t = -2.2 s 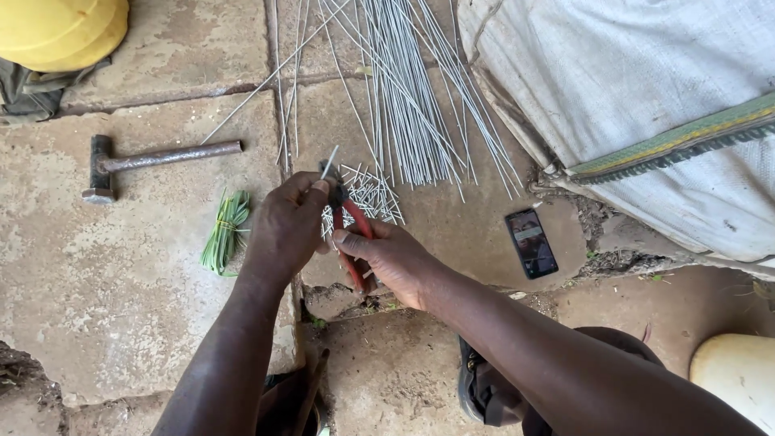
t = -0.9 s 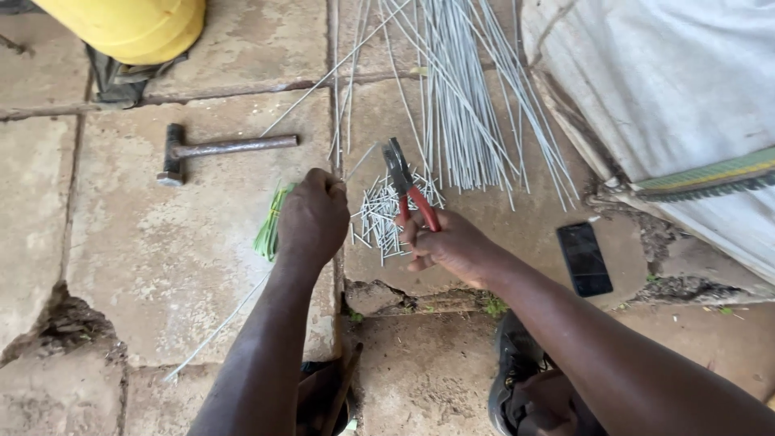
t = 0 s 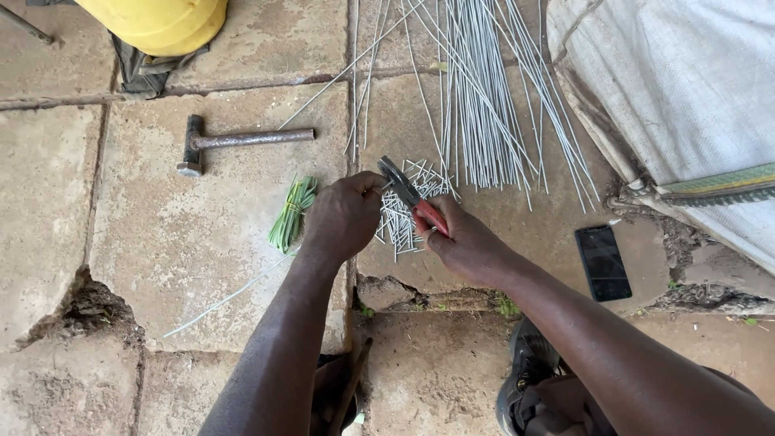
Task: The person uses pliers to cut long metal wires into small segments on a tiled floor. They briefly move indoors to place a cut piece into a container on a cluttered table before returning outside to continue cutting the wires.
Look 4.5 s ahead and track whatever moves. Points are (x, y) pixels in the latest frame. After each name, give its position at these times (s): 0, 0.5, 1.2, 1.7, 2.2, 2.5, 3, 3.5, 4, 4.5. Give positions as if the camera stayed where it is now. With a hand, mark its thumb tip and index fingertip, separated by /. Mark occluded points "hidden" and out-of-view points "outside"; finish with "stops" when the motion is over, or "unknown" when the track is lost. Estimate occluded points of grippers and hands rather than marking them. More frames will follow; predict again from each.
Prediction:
red-handled pliers: (413, 200) (417, 201) (417, 204) (423, 209) (424, 206) (428, 211) (431, 214) (428, 203) (426, 204) (422, 204)
long metal wire: (264, 276) (266, 279) (270, 275) (267, 291) (283, 292) (296, 289) (420, 186) (383, 186) (389, 187) (284, 302)
left hand: (378, 193)/(391, 190) (383, 197)/(397, 190) (378, 200)/(394, 194) (374, 206)/(386, 201) (381, 207)/(392, 206) (387, 194)/(396, 196) (424, 187)/(436, 185) (382, 193)/(394, 192) (389, 189)/(400, 193) (393, 194)/(404, 201)
right hand: (430, 235)/(420, 211) (420, 230)/(417, 224) (412, 231)/(424, 252) (419, 224)/(412, 248) (419, 222)/(416, 236) (430, 243)/(438, 248) (434, 244)/(444, 250) (439, 230)/(440, 238) (433, 230)/(434, 241) (429, 231)/(430, 245)

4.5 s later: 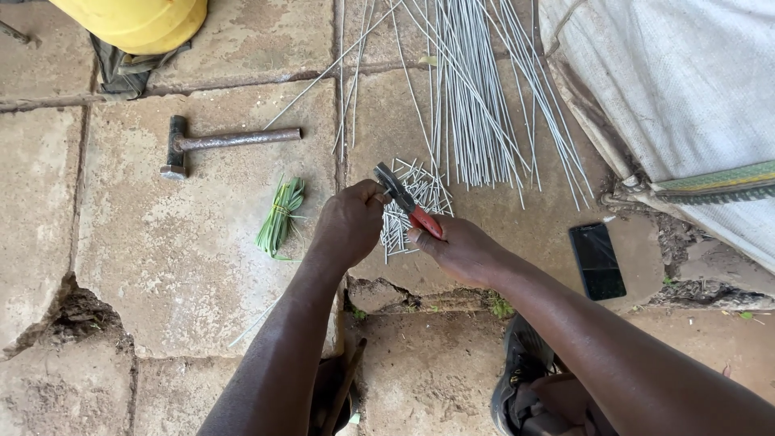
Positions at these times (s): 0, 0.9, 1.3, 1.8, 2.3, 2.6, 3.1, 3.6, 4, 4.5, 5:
red-handled pliers: (409, 206) (411, 202) (427, 201) (415, 207) (410, 211) (410, 213) (410, 212) (416, 202) (416, 196) (424, 193) (425, 201)
long metal wire: (269, 310) (381, 182) (374, 194) (377, 200) (382, 201) (379, 203) (381, 200) (385, 193) (289, 259) (300, 244) (379, 194)
left hand: (380, 196)/(391, 202) (374, 193)/(387, 197) (370, 210)/(392, 197) (375, 205)/(384, 209) (377, 205)/(390, 206) (379, 208)/(390, 211) (378, 203)/(390, 210) (381, 199)/(387, 207) (378, 187)/(385, 193) (384, 181)/(396, 177) (375, 202)/(391, 190)
right hand: (417, 234)/(419, 248) (398, 232)/(410, 249) (426, 216)/(423, 241) (421, 227)/(420, 232) (415, 240)/(418, 239) (415, 237)/(416, 237) (412, 236)/(419, 240) (416, 233)/(426, 241) (406, 227)/(416, 236) (420, 198)/(409, 231) (419, 217)/(420, 218)

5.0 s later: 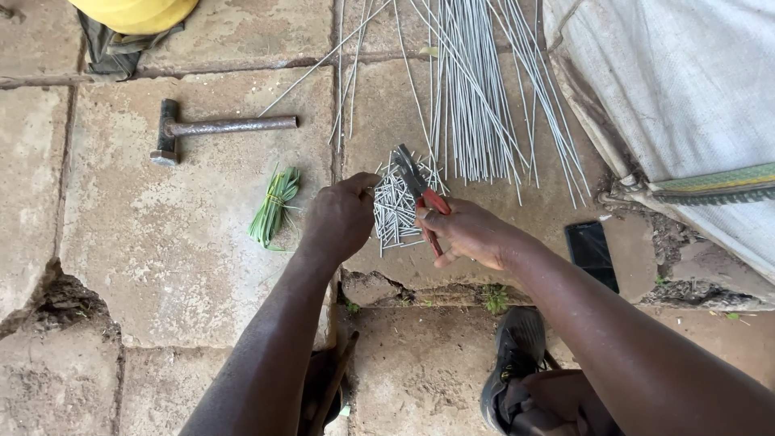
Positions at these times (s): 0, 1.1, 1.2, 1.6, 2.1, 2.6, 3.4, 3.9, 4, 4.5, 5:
red-handled pliers: (423, 195) (412, 202) (412, 202) (407, 202) (410, 201) (410, 204) (411, 191) (414, 201) (415, 195) (424, 191) (406, 200)
long metal wire: (375, 187) (383, 190) (380, 190) (381, 192) (382, 188) (383, 190) (383, 170) (386, 174) (384, 192) (383, 177) (378, 184)
left hand: (372, 194)/(388, 183) (379, 195)/(389, 192) (375, 200)/(388, 198) (376, 198)/(388, 200) (373, 195)/(392, 196) (375, 198)/(393, 197) (377, 181)/(386, 177) (373, 189)/(383, 194) (381, 195)/(392, 194) (373, 190)/(384, 186) (375, 189)/(384, 192)
right hand: (416, 211)/(416, 212) (414, 227)/(412, 223) (417, 225)/(414, 221) (416, 230)/(412, 219) (416, 227)/(418, 226) (410, 228)/(413, 232) (406, 206)/(402, 233) (409, 212)/(404, 238) (421, 222)/(422, 229) (419, 205)/(420, 213) (412, 224)/(409, 219)

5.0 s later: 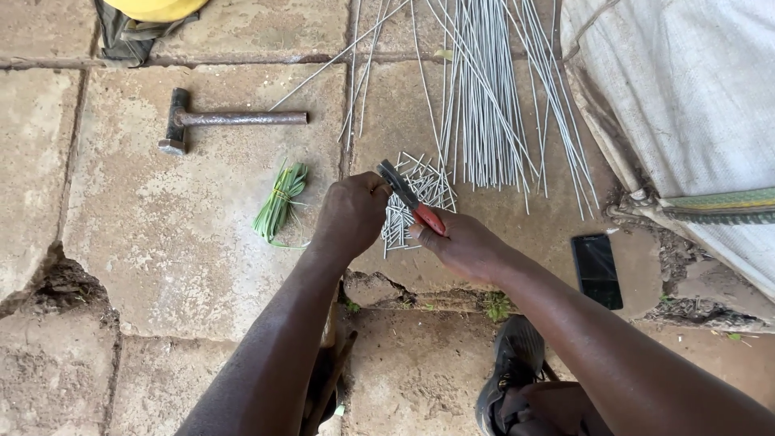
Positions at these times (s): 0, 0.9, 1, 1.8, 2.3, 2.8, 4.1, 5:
red-handled pliers: (414, 203) (420, 200) (420, 201) (434, 195) (418, 201) (416, 206) (436, 202) (415, 206)
right hand: (419, 228)/(416, 222) (418, 234)/(426, 241) (415, 234)/(426, 238) (429, 206)/(428, 214) (421, 225)/(423, 218) (418, 232)/(421, 225) (431, 211)/(429, 231) (415, 231)/(418, 227)

